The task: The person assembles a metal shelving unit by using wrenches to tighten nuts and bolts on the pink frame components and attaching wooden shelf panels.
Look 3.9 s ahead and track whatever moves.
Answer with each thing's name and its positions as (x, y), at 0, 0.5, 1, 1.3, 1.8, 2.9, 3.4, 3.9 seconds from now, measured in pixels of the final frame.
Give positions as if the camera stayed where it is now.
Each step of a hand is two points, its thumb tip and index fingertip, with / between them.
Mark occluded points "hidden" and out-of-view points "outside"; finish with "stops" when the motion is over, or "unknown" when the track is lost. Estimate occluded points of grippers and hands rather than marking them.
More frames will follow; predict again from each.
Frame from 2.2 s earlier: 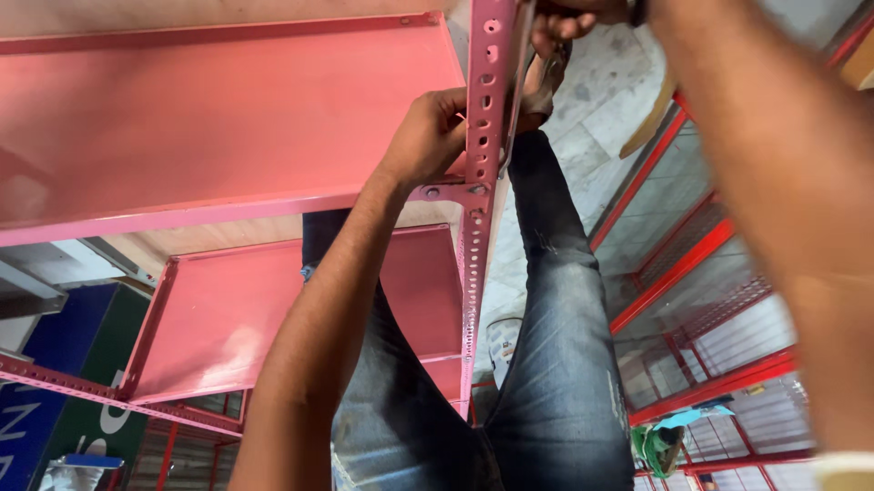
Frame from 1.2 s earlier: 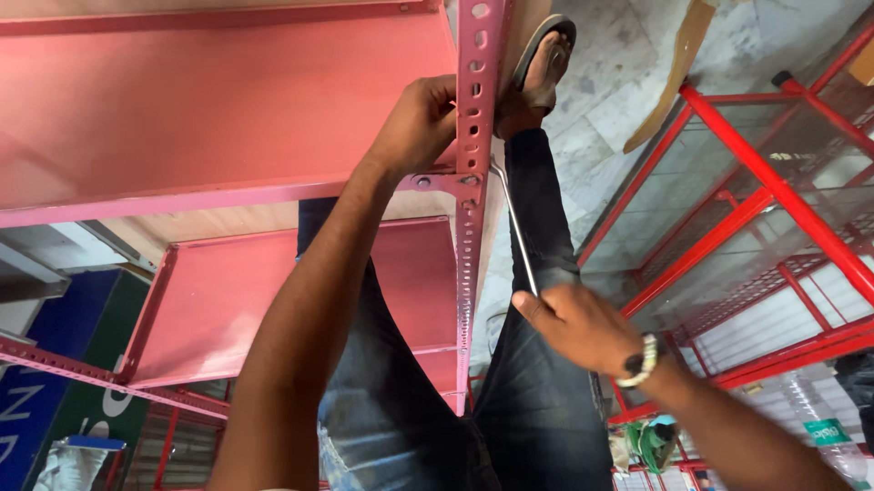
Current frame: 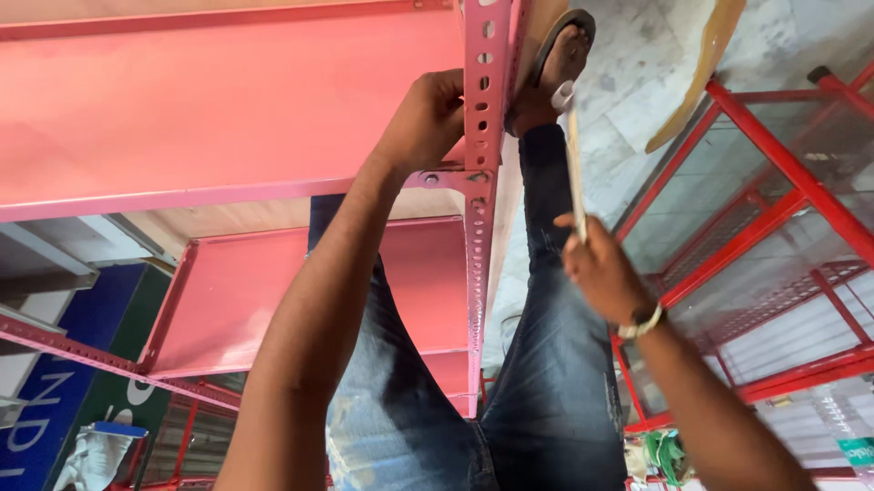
silver offset ring wrench: (575, 170) (530, 236) (543, 243) (532, 245) (544, 225) (546, 231) (531, 239) hidden
right hand: (570, 240)/(559, 224) (539, 291)/(543, 241) (559, 318)/(556, 241) (538, 318)/(543, 249) (562, 285)/(558, 247) (562, 272)/(561, 240) (541, 279)/(539, 241) unknown

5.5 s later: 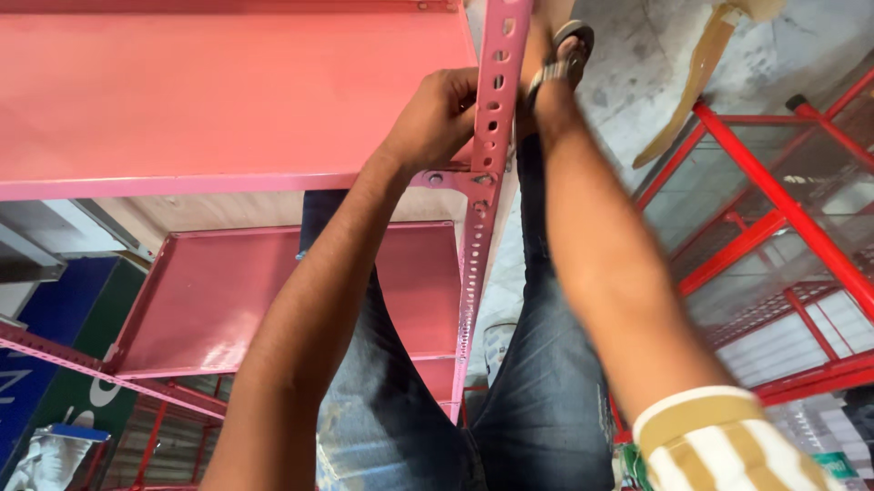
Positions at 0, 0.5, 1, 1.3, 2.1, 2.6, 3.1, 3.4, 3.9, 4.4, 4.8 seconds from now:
silver offset ring wrench: hidden (521, 246) (520, 114) (508, 211) (524, 221) (542, 232) (532, 56) (549, 193) (537, 237) (539, 231) (534, 245)
right hand: (528, 1)/(541, 24) (515, 299)/(534, 329) (534, 3)/(544, 13) (519, 231)/(519, 233) (513, 107)/(519, 128) (562, 269)/(581, 293) (554, 44)/(547, 77) (566, 242)/(556, 225) (553, 282)/(555, 257) (552, 284)/(556, 256) (544, 301)/(551, 263)

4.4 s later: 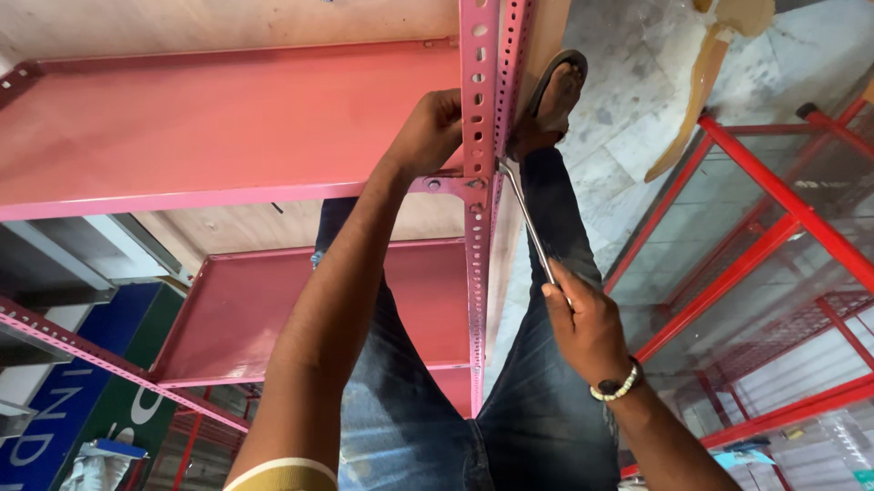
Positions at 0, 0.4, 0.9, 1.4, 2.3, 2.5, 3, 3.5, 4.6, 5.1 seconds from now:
silver offset ring wrench: (534, 235) (529, 247) (509, 268) (523, 232) (495, 193) (542, 155) (518, 196) (523, 194) (520, 198) (512, 98)
left hand: (485, 116)/(495, 116) (489, 124)/(497, 122) (477, 128)/(487, 123) (471, 121)/(479, 108) (466, 106)/(472, 94) (462, 72)/(469, 60) (482, 79)/(489, 81) (483, 79)/(489, 82) (479, 78)/(485, 81) (469, 75)/(479, 73)
right hand: (548, 285)/(552, 258) (541, 301)/(545, 264) (509, 316)/(515, 287) (532, 254)/(534, 234) (460, 139)/(458, 150) (523, 206)/(515, 193) (528, 236)/(528, 202) (534, 234)/(531, 198) (529, 239)/(532, 204) (535, 54)/(529, 80)

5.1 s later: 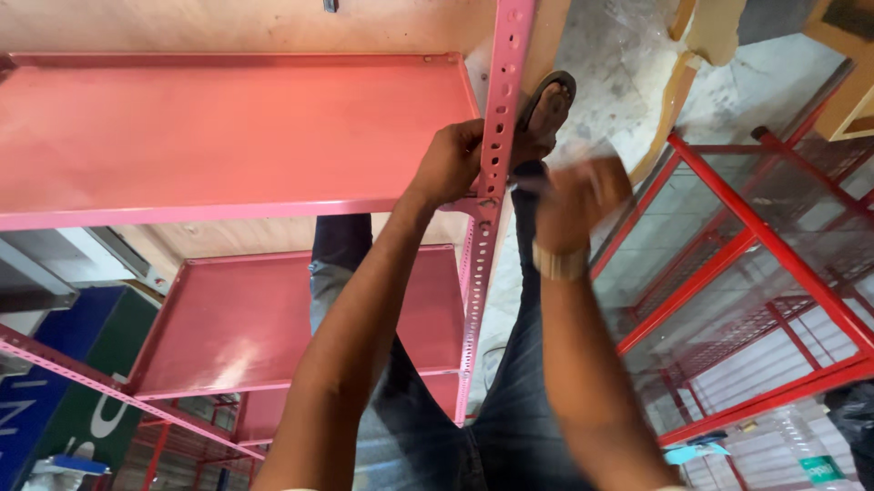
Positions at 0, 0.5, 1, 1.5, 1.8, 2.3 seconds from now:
silver offset ring wrench: (549, 191) (576, 220) (559, 224) (550, 230) (565, 231) (546, 222)
right hand: (576, 160)/(563, 171) (676, 237)/(635, 264) (632, 253)/(604, 277) (619, 270)/(595, 291) (649, 254)/(624, 279) (619, 267)/(601, 285)

